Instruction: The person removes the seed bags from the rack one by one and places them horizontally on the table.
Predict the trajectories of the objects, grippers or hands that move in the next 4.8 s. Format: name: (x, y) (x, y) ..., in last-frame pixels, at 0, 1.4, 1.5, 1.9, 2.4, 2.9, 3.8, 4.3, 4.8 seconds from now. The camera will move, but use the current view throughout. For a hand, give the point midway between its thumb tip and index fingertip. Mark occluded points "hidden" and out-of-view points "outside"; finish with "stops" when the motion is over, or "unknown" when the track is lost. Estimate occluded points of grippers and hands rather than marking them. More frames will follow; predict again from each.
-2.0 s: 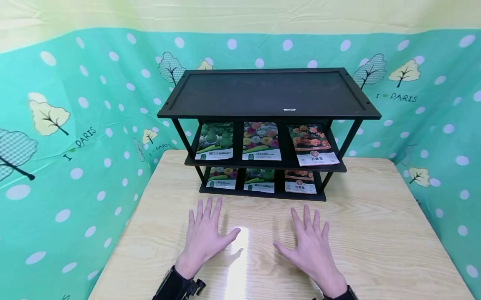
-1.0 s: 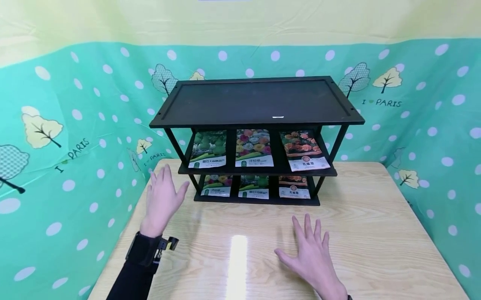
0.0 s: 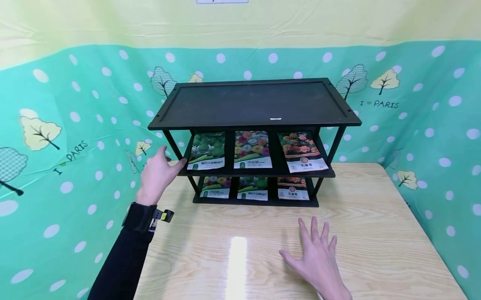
left hand: (172, 153) (183, 168) stops
right hand: (292, 237) (323, 175) (324, 166) (316, 146) (311, 147) (318, 168) (315, 168) (321, 168) (324, 174)

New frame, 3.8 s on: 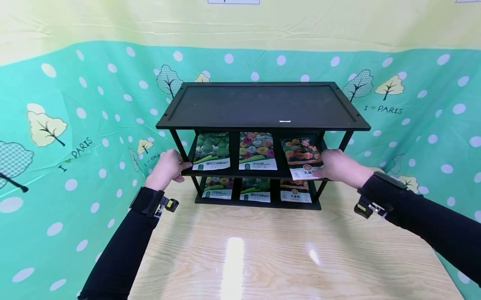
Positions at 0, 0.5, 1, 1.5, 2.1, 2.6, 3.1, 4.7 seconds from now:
orange marigold seed packet: (303, 157) (308, 157) (309, 160) (310, 163) (320, 168) (322, 180) (327, 200) (366, 209)
right hand: (321, 171) (326, 171) (329, 177) (332, 174) (346, 183) (351, 199) (357, 221) (394, 236)

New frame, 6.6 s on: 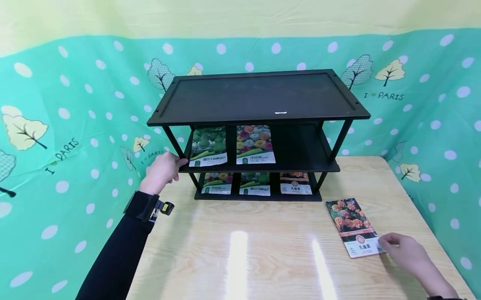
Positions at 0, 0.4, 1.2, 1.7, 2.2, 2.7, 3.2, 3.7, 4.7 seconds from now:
multicolored flower seed packet: (255, 144) (255, 144) (255, 144) (255, 144) (255, 144) (256, 143) (256, 142) (255, 141) (268, 141)
right hand: (382, 241) (351, 225) (294, 172) (278, 157) (275, 164) (274, 159) (276, 150) (276, 146) (286, 145)

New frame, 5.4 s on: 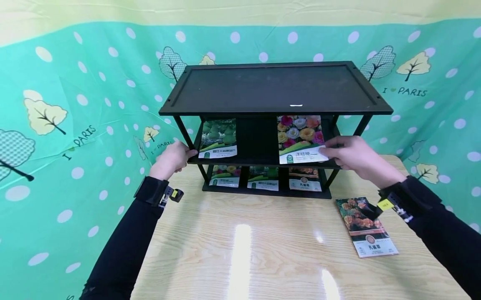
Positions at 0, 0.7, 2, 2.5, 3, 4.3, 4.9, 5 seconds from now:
multicolored flower seed packet: (301, 138) (316, 184) (322, 226) stops
right hand: (324, 148) (345, 203) (346, 250) (347, 251) (347, 250) (350, 244) (348, 234) (348, 226)

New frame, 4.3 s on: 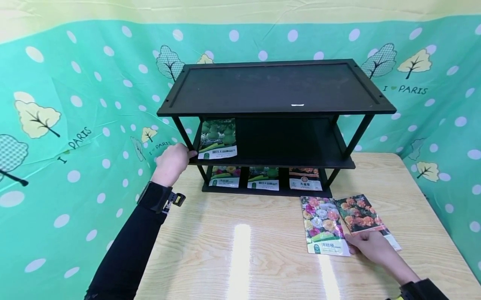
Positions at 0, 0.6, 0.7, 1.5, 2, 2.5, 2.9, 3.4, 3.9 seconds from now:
right hand: (352, 244) (350, 234) (350, 227) (293, 186) (253, 165) (239, 152) (242, 153) (237, 155) (235, 154)

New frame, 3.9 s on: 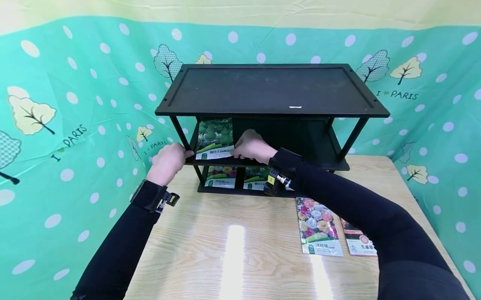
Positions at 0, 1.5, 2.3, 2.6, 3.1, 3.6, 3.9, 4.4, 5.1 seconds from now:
green gourd seed packet: (216, 138) (232, 163) (236, 210) (244, 228) (257, 231) (276, 223) (282, 223) stops
right hand: (232, 154) (262, 169) (269, 219) (272, 238) (282, 248) (298, 247) (304, 248) stops

